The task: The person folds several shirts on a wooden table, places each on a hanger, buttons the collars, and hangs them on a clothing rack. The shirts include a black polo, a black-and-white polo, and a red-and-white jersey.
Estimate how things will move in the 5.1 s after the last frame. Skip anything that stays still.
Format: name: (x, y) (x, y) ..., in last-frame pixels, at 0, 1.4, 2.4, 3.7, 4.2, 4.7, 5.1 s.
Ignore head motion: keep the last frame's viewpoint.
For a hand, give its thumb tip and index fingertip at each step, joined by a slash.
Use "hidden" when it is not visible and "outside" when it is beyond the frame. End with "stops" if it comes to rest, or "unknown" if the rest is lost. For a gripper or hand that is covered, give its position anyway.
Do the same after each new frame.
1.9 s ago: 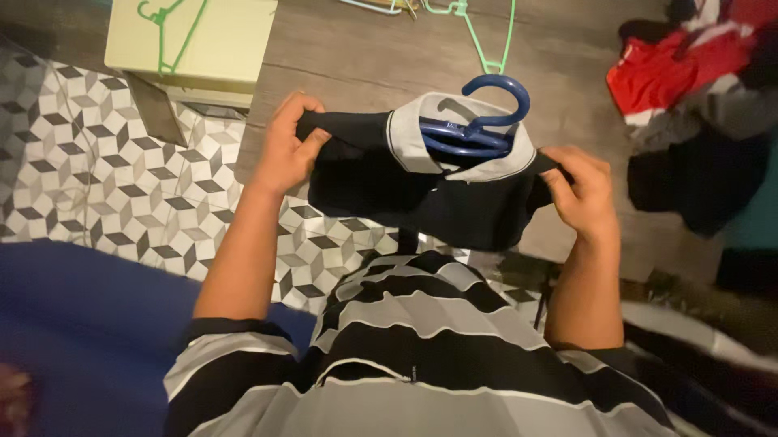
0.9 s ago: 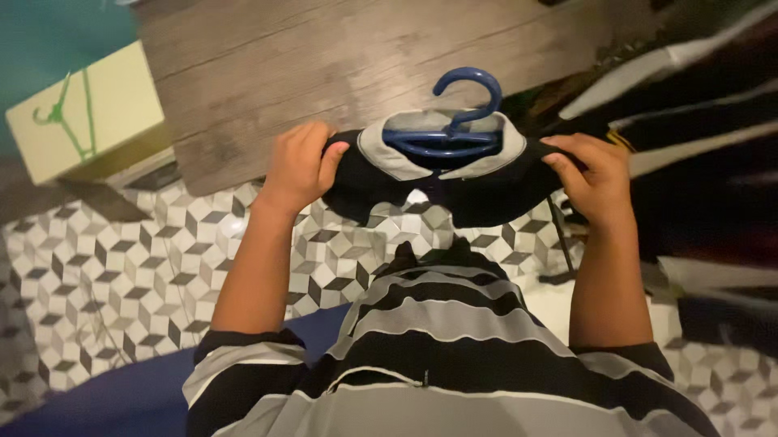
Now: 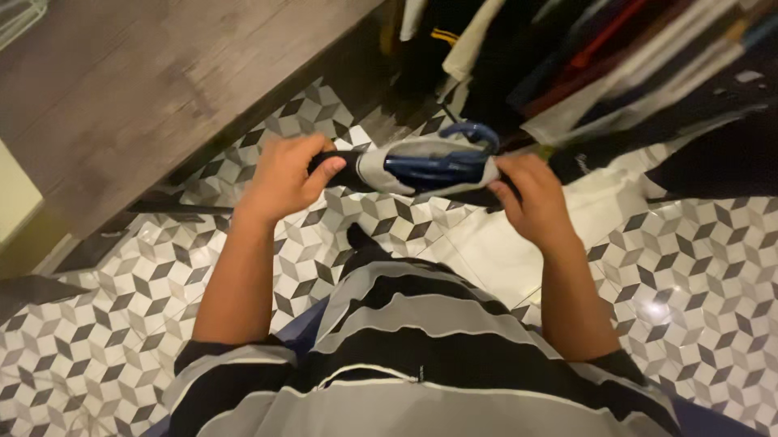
black polo with gray collar on a navy hanger: (419, 168) (658, 214) (753, 88) (766, 63) (757, 66) (756, 66) outside
left hand: (343, 163)/(328, 157) (596, 245)/(581, 235) (742, 146)/(724, 117) (626, 132)/(628, 118) (608, 135)/(617, 115) (612, 131)/(602, 121) (671, 128)/(668, 105)
right hand: (488, 187)/(494, 161) (654, 225)/(648, 217) (716, 98)/(715, 91) outside (773, 52)/outside (768, 55)/outside outside

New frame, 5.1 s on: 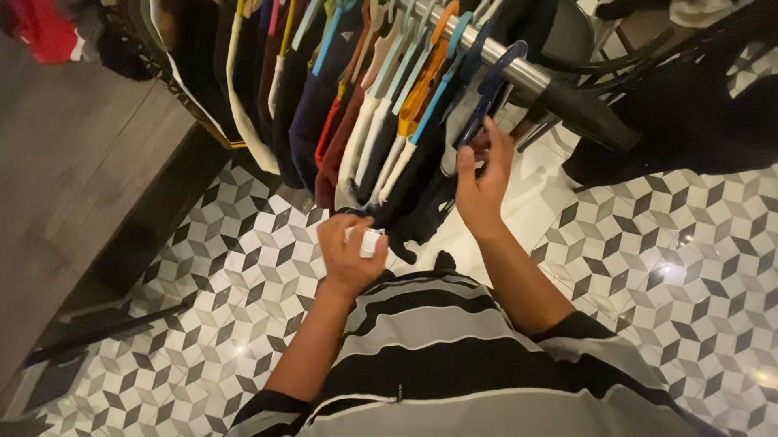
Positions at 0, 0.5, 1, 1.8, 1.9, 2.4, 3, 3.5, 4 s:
black polo with gray collar on a navy hanger: (459, 146) (459, 149) (459, 152) (461, 153) (463, 154) (472, 133) (478, 123) (476, 130) (462, 147)
left hand: (386, 236)/(371, 219) (431, 152)/(427, 129) (472, 69)/(463, 46) (471, 68)/(461, 72) (471, 71)/(460, 68) (451, 180)/(435, 146) (454, 163)/(456, 145) (455, 173)/(458, 157) (426, 204)/(408, 191)
right hand: (463, 150)/(484, 123) (484, 113)/(508, 92) (493, 90)/(518, 38) (484, 80)/(515, 29) (483, 80)/(517, 28) (634, 35)/(645, 10) (530, 56)/(517, 42) (523, 57)/(520, 54) (538, 103)/(540, 73)

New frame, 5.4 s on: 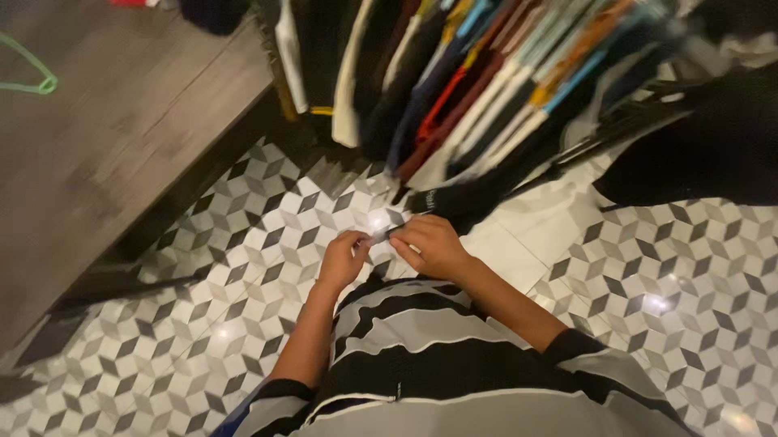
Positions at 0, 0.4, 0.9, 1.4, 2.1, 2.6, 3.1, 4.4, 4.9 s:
red-and-white jersey: (131, 4) (131, 4) (131, 4) (131, 4) (131, 4) (131, 4) (131, 4) (58, 59) (42, 99)
left hand: (368, 244)/(368, 237) (293, 279)/(298, 251) (222, 287)/(220, 271) (175, 178)/(166, 174) (157, 154)/(130, 128) (146, 129)/(140, 126) (193, 113)/(202, 133) (42, 105)/(55, 101) outside
right hand: (394, 243)/(396, 238) (283, 292)/(268, 275) (192, 294)/(182, 289) (176, 170)/(168, 171) (225, 123)/(224, 113) (190, 106)/(205, 106) (125, 4)/outside (68, 100)/(74, 97) (96, 160)/(103, 162)

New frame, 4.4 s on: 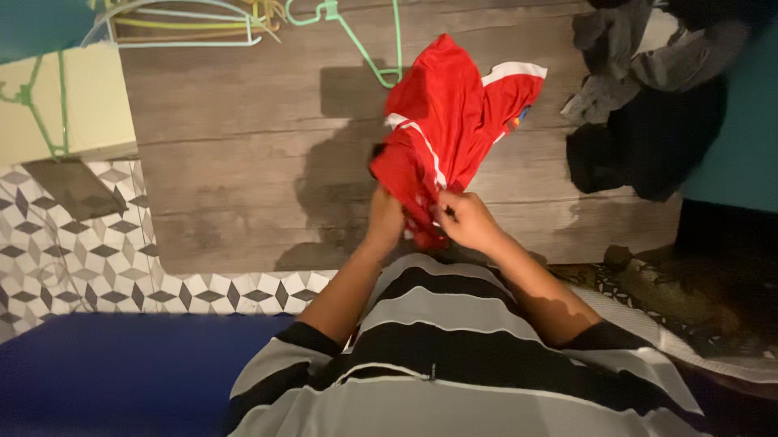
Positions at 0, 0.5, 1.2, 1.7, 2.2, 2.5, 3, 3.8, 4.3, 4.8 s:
red-and-white jersey: (447, 127) (419, 186) (401, 348) (333, 372) (261, 375) (248, 345) (230, 356) (279, 186) (272, 181) (275, 180)
left hand: (405, 182)/(411, 169) (379, 221)/(386, 201) outside outside outside (44, 427)/(55, 425) outside (145, 98)/(144, 102) (203, 72)/(200, 73) (201, 77)/(198, 65)
right hand: (436, 211)/(441, 209) (416, 294)/(412, 284) (425, 359)/(411, 331) (452, 362)/(455, 360) (357, 386)/(339, 371) (332, 347)/(326, 345) (362, 402)/(363, 397) (317, 80)/(321, 78) (264, 85)/(262, 66) (267, 65)/(266, 62)

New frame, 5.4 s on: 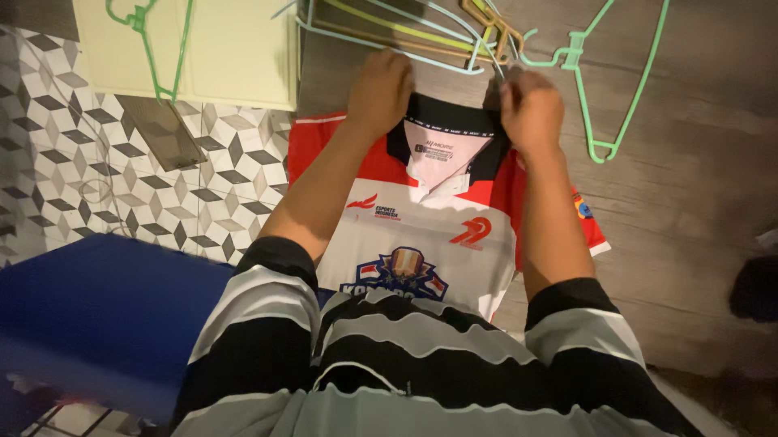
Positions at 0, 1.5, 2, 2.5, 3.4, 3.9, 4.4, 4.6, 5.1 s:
red-and-white jersey: (423, 218) (423, 218) (423, 218) (423, 218) (425, 226) (418, 227) (420, 228) (421, 230) (422, 278)
yellow-green plastic hanger: (401, 24) (320, 35) (297, 186) (378, 273) (503, 185) (429, 163) (439, 153) (445, 169) (437, 253)
light blue plastic hanger: (389, 36) (553, 34) (649, 91) stops
brown plastic hanger: (432, 39) (555, 13) (568, 85) stops
left hand: (407, 80)/(406, 68) (318, 79)/(323, 71) (303, 205)/(315, 194) (375, 268)/(387, 260) (392, 149)/(405, 138) (408, 145)/(412, 130) (427, 120)/(401, 103) (426, 136)/(407, 118) (428, 217)/(416, 199)
right hand: (499, 89)/(507, 81) (588, 115)/(641, 81) (626, 128)/(686, 110) (439, 284)/(469, 241) (538, 230)/(577, 187) (444, 201)/(468, 155) (462, 178)/(517, 167) (476, 176)/(491, 174) (492, 262)/(500, 268)

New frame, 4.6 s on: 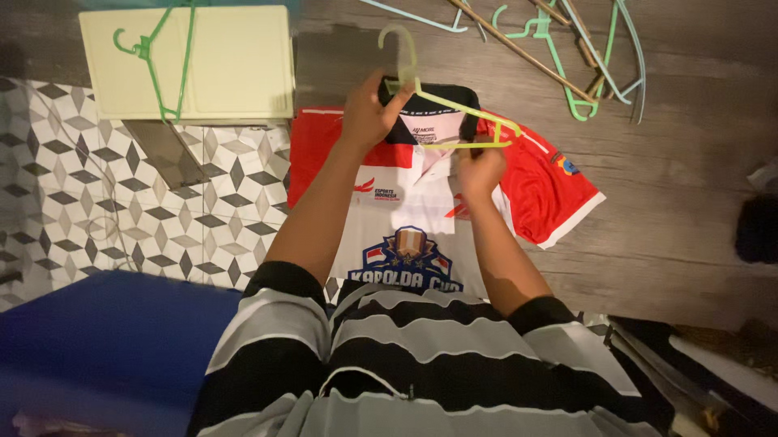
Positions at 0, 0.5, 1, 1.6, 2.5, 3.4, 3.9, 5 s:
red-and-white jersey: (419, 200) (424, 231) (389, 343) (399, 430) (497, 245) (483, 195) (480, 210) (485, 208)
yellow-green plastic hanger: (432, 107) (433, 152) (387, 321) (439, 429) (545, 125) (506, 89) stops
left hand: (412, 88)/(394, 79) (421, 151)/(408, 136) (383, 333)/(373, 299) (318, 422)/(297, 407) (457, 139)/(435, 133) (469, 172)/(464, 173) (473, 173)/(475, 169) (485, 170)/(480, 170)
right hand: (466, 141)/(479, 137) (488, 199)/(496, 202) (463, 338)/(472, 335) outside (655, 193)/(654, 192) (498, 188)/(503, 180) (480, 178)/(489, 169) (495, 171)/(492, 168)

